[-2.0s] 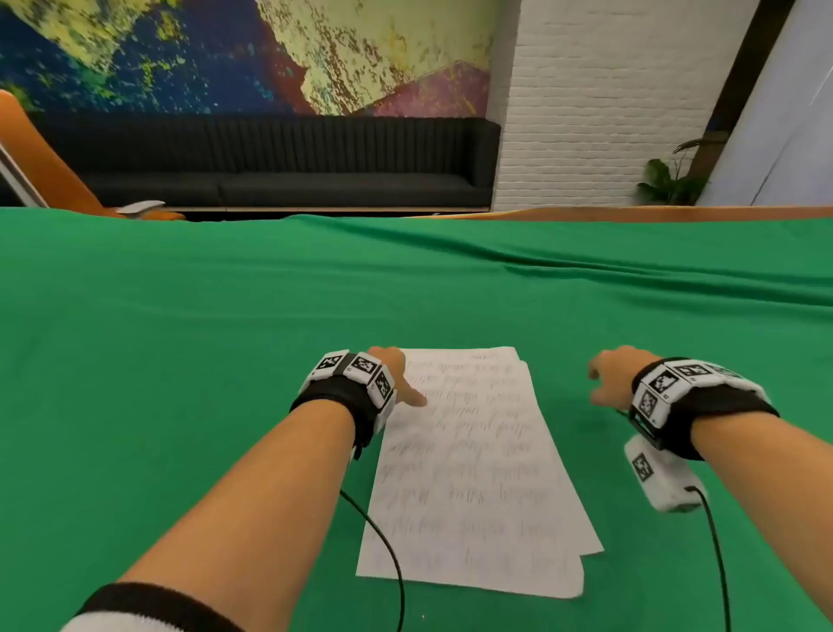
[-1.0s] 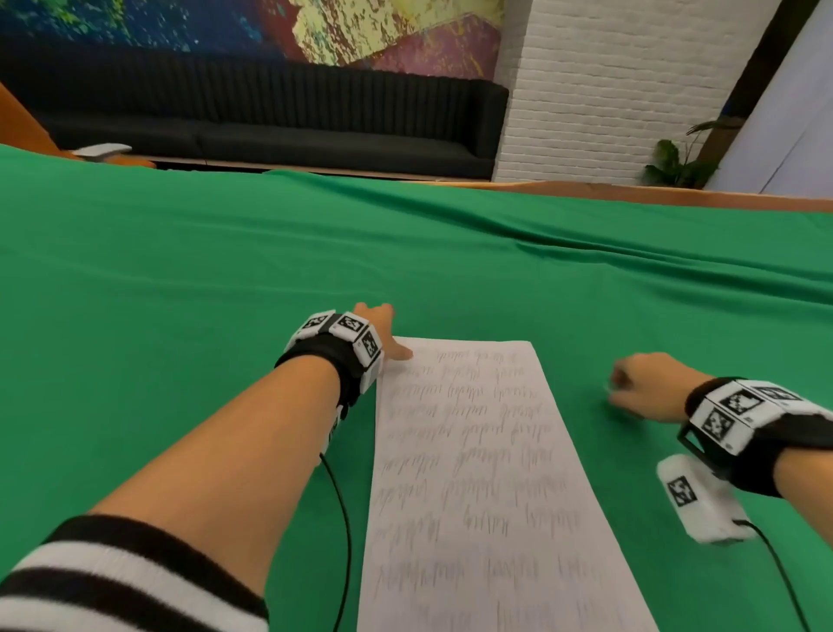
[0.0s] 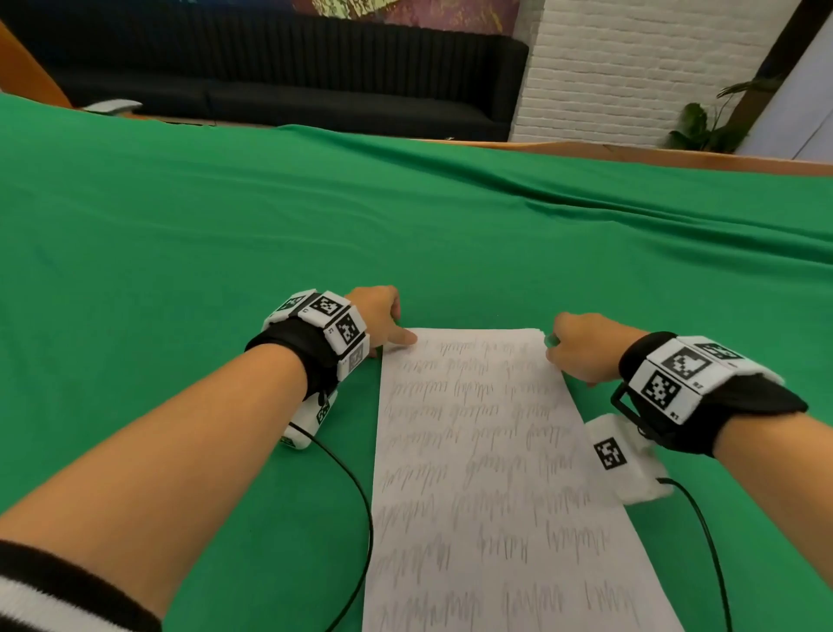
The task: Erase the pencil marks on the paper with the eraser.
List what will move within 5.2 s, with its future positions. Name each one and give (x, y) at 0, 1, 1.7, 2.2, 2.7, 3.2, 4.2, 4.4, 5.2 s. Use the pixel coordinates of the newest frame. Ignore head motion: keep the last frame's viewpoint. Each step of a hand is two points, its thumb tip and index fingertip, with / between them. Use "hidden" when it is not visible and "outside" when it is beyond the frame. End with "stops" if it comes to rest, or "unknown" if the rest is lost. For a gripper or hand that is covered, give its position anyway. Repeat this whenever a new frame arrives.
white paper sheets with pencil writing: (487, 476) (444, 434) stops
small teal eraser: (551, 340) (408, 342) (390, 346) (399, 329) (388, 342) (395, 350) (394, 334) (396, 347) (402, 343)
left hand: (417, 338)/(396, 318) (404, 404)/(401, 335) (401, 405)/(395, 319) stops
right hand: (554, 345)/(562, 350) (405, 337)/(416, 342) (388, 340)/(405, 344) (397, 326)/(415, 328) (386, 338)/(406, 338) (390, 348)/(414, 350) (394, 333)/(419, 335) (394, 344)/(423, 348) (401, 337)/(424, 344)

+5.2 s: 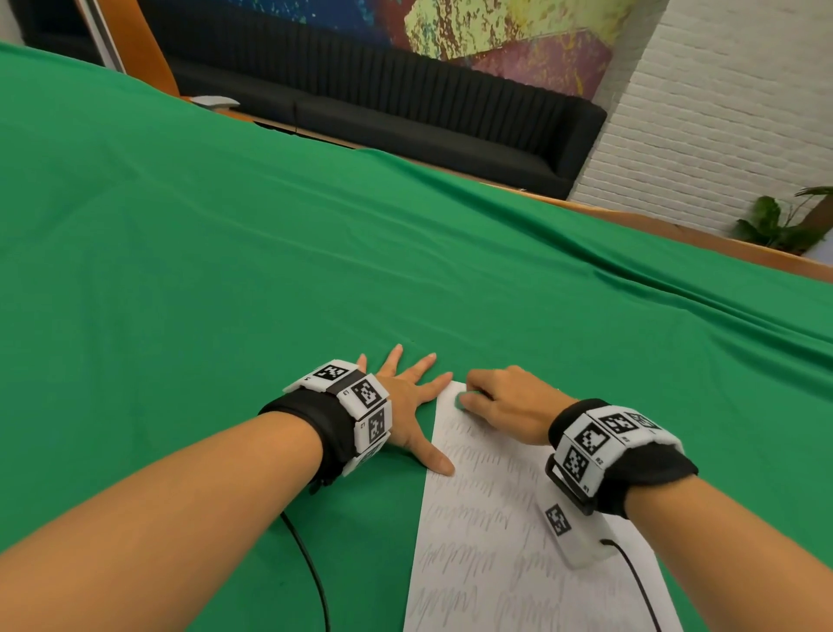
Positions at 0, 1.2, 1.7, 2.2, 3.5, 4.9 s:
small teal eraser: (459, 400) (450, 394) (463, 387) (453, 388) (466, 399) (475, 391)
right hand: (460, 393)/(483, 406) (449, 390)/(470, 400) (462, 377)/(479, 385) (453, 385)/(473, 397) (464, 396)/(491, 410) (477, 385)/(497, 398)

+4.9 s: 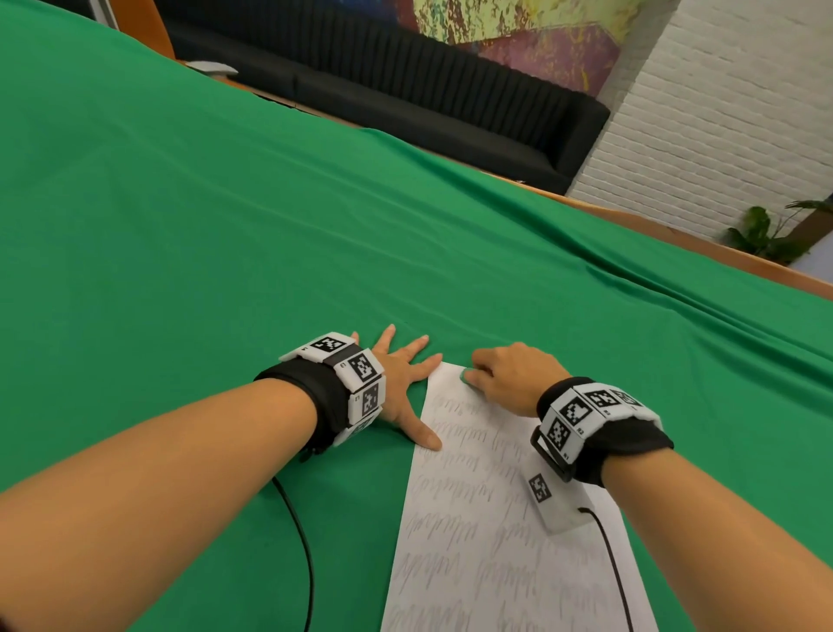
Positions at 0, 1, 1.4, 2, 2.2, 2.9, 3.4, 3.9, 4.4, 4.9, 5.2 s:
small teal eraser: (465, 375) (469, 390) (458, 381) (459, 360) (449, 374) (543, 359) (518, 365) (493, 370) (469, 375) (469, 375) (480, 381)
left hand: (436, 449)/(439, 354) (436, 449)/(441, 354) (436, 448)/(441, 354) (436, 447)/(441, 352) (439, 444)/(443, 352) (444, 445)/(462, 376) (453, 507)/(456, 385) (485, 489)/(470, 372) (466, 446)/(463, 352) stops
right hand: (466, 370)/(485, 383) (467, 387)/(498, 400) (457, 375)/(483, 391) (457, 354)/(483, 368) (450, 370)/(473, 384) (543, 360)/(554, 373) (615, 437)/(606, 444) (600, 405)/(607, 425) (470, 365)/(480, 377) (469, 366)/(482, 381) (479, 368)/(496, 386)

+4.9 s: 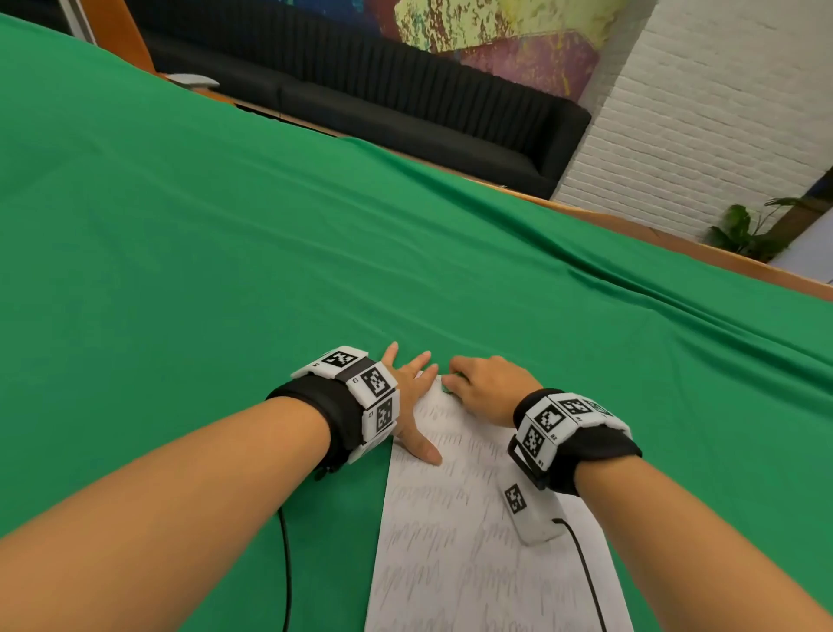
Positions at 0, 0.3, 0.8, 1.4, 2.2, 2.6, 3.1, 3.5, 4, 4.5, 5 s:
small teal eraser: (446, 384) (458, 390) (459, 386) (453, 397) (467, 394) (475, 392) (465, 384) hidden hidden hidden (498, 396)
left hand: (440, 456)/(439, 360) (441, 458)/(438, 361) (439, 457)/(437, 362) (440, 457)/(437, 362) (440, 458)/(436, 362) (439, 457)/(436, 362) (439, 458)/(436, 363) (439, 460)/(437, 363) (440, 457)/(437, 362) (442, 464)/(436, 370) (456, 486)/(462, 385)
right hand: (447, 375)/(460, 390) (457, 377)/(474, 395) (458, 380)/(473, 394) (447, 387)/(463, 400) (464, 388)/(481, 401) (472, 386)/(494, 399) (464, 379)/(489, 395) (456, 373)/(478, 388) (444, 379)/(465, 393) (505, 370)/(511, 384) (503, 382)/(500, 406)

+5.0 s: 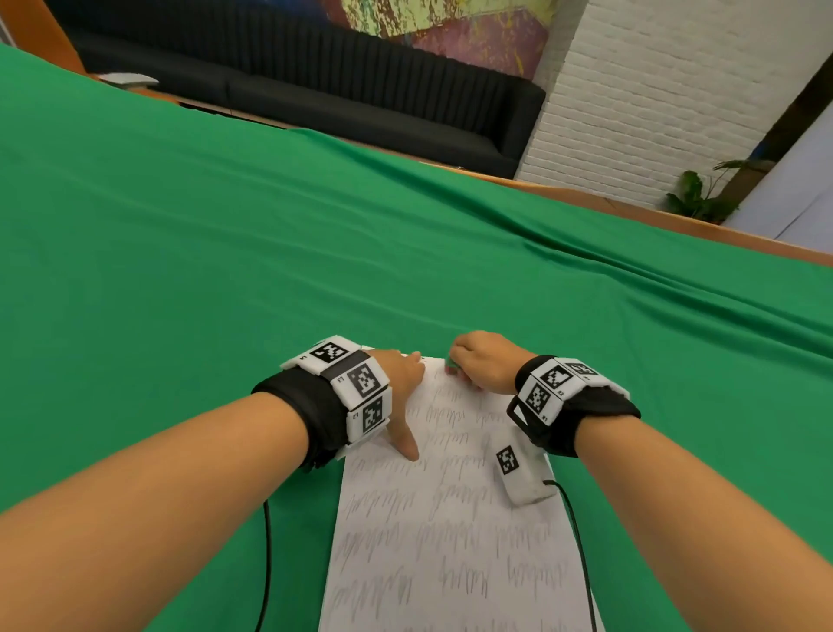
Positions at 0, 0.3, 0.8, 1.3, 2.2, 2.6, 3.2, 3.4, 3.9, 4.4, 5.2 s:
small teal eraser: (450, 365) (432, 365) (432, 372) (443, 363) (446, 368) (451, 365) (444, 369) (449, 357) (426, 366) (446, 358) (481, 342)
left hand: (412, 453)/(417, 359) (410, 453)/(414, 350) (410, 452)/(415, 352) (409, 453)/(414, 352) (409, 453)/(414, 351) (408, 452)/(414, 351) (407, 452)/(413, 351) (408, 453)/(413, 351) (408, 454)/(413, 351) (410, 453)/(414, 350) (465, 360)/(452, 333)
right hand: (454, 351)/(453, 374) (426, 362)/(436, 362) (428, 366)/(444, 369) (439, 355)/(454, 359) (444, 363)/(460, 368) (449, 358)/(474, 365) (442, 362)/(468, 376) (448, 350)/(471, 363) (427, 358)/(452, 375) (446, 343)/(466, 358) (479, 353)/(487, 373)

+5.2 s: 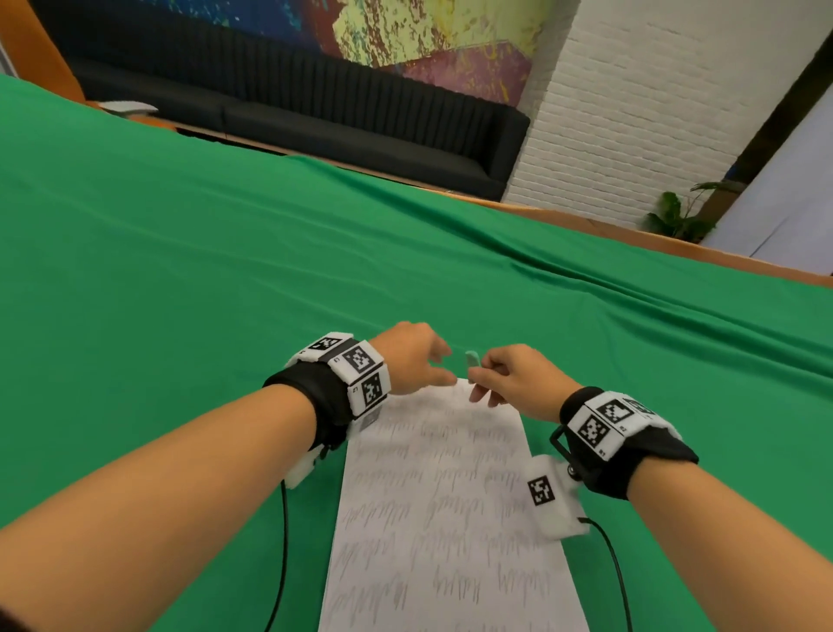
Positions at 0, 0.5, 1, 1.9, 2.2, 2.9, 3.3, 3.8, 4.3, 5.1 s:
small teal eraser: (472, 360) (462, 334) (453, 383) (454, 388) (455, 390) (454, 371) (462, 379) (472, 389) (475, 396) (479, 392)
left hand: (457, 377)/(445, 351) (466, 342)/(456, 343) (457, 380)/(450, 377) (455, 385)/(449, 381) (456, 391)/(450, 383) (451, 367)/(440, 366) (465, 370)/(456, 365) (468, 382)/(456, 379) (472, 389)/(462, 384) (476, 386)/(466, 382)
right hand: (471, 370)/(479, 389) (458, 378)/(492, 393) (447, 441)/(493, 369) (450, 461)/(488, 382) (450, 461)/(488, 382) (448, 459)/(489, 381) (450, 460)/(489, 381) (449, 460)/(488, 381) (448, 457)/(494, 378) (448, 456)/(508, 385)

